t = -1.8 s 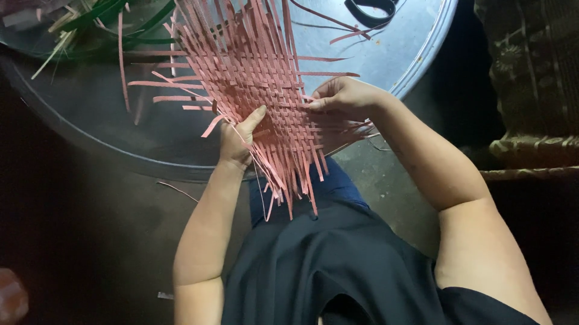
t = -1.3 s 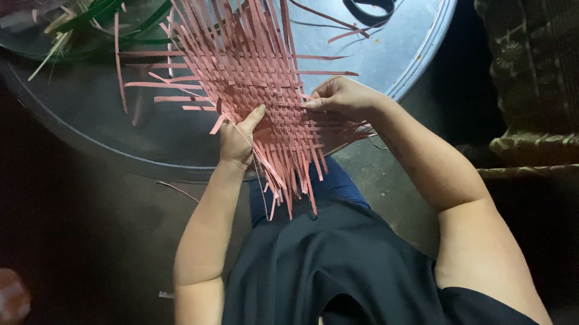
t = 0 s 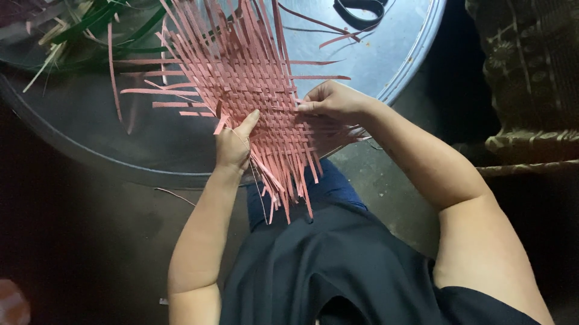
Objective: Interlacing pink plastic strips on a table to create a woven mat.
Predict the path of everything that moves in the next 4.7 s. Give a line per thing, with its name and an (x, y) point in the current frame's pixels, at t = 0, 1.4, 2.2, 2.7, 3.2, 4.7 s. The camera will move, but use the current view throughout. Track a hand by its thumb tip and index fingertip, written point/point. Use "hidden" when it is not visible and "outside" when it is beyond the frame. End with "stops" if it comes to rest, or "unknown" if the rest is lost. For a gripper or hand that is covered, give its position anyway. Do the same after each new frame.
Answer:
pink woven plastic strip mat: (258, 106) (259, 105) (258, 105) (260, 111) (252, 116) (251, 107)
left hand: (265, 114)/(252, 104) (266, 110)/(252, 102) (268, 110)/(254, 100) (202, 114)/(201, 106) (159, 180)/(116, 153) (262, 122)/(250, 97)
right hand: (297, 109)/(304, 116) (298, 109)/(301, 116) (300, 112)/(304, 119) (296, 108)/(306, 109) (279, 106)/(277, 97) (271, 127)/(276, 67)

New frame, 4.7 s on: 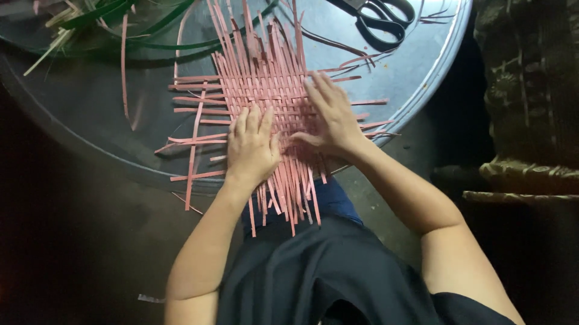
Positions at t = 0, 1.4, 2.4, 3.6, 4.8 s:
left hand: (280, 133)/(271, 107) (281, 121)/(271, 115) (276, 121)/(270, 110) (266, 132)/(264, 106) (281, 125)/(273, 114)
right hand: (289, 139)/(302, 80) (294, 139)/(297, 101) (316, 110)/(317, 108) (276, 112)/(279, 115) (317, 112)/(320, 106)

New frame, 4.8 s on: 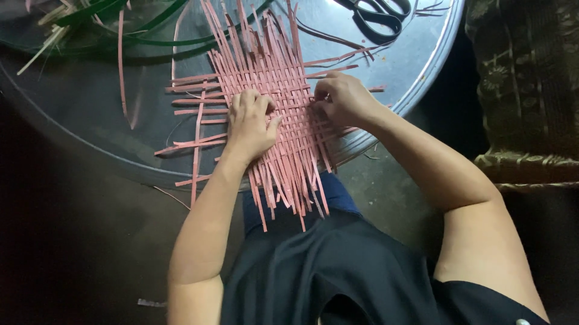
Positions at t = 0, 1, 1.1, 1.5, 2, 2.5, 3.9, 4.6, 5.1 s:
left hand: (280, 121)/(272, 110) (282, 122)/(271, 110) (282, 122)/(271, 110) (284, 123)/(273, 109) (283, 121)/(270, 108) (272, 114)/(271, 108) (272, 110)/(263, 116) (272, 109)/(265, 109) (265, 107)/(268, 104)

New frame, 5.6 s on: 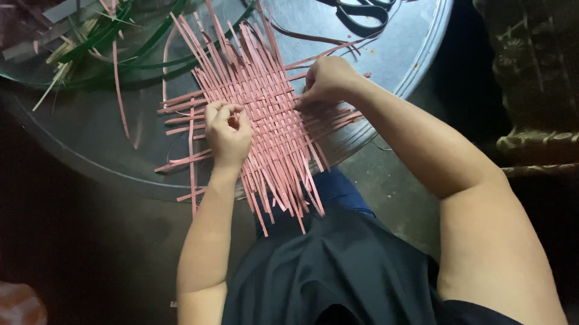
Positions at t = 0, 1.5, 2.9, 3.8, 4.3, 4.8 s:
pink woven plastic strip mat: (259, 115) (253, 120) stops
left hand: (241, 110)/(242, 112) (290, 128)/(275, 100) (296, 141)/(300, 129) (302, 140)/(301, 133) (299, 137)/(293, 133) (294, 138)/(289, 132)
right hand: (292, 107)/(311, 99) (292, 140)/(295, 95) (366, 100)/(363, 94) (312, 117)/(315, 114) (304, 120)/(305, 119) (300, 112)/(303, 116)

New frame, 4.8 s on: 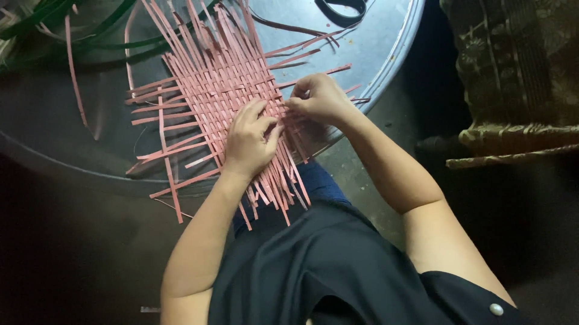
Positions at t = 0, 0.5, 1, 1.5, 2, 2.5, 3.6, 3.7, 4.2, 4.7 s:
left hand: (282, 128)/(276, 122) (279, 126)/(274, 118) (282, 125)/(275, 119) (279, 125)/(277, 116) (284, 130)/(272, 98) (286, 131)/(274, 103) (285, 133)/(274, 114) (285, 132)/(274, 115) (285, 133)/(274, 118) (285, 129)/(274, 121)
right hand: (288, 101)/(291, 105) (286, 106)/(294, 108) (286, 105)/(291, 106) (285, 83)/(286, 88) (292, 104)/(279, 93) (291, 107)/(278, 94) (294, 110)/(279, 96) (294, 108)/(278, 95) (295, 111)/(279, 97) (295, 110)/(276, 93)

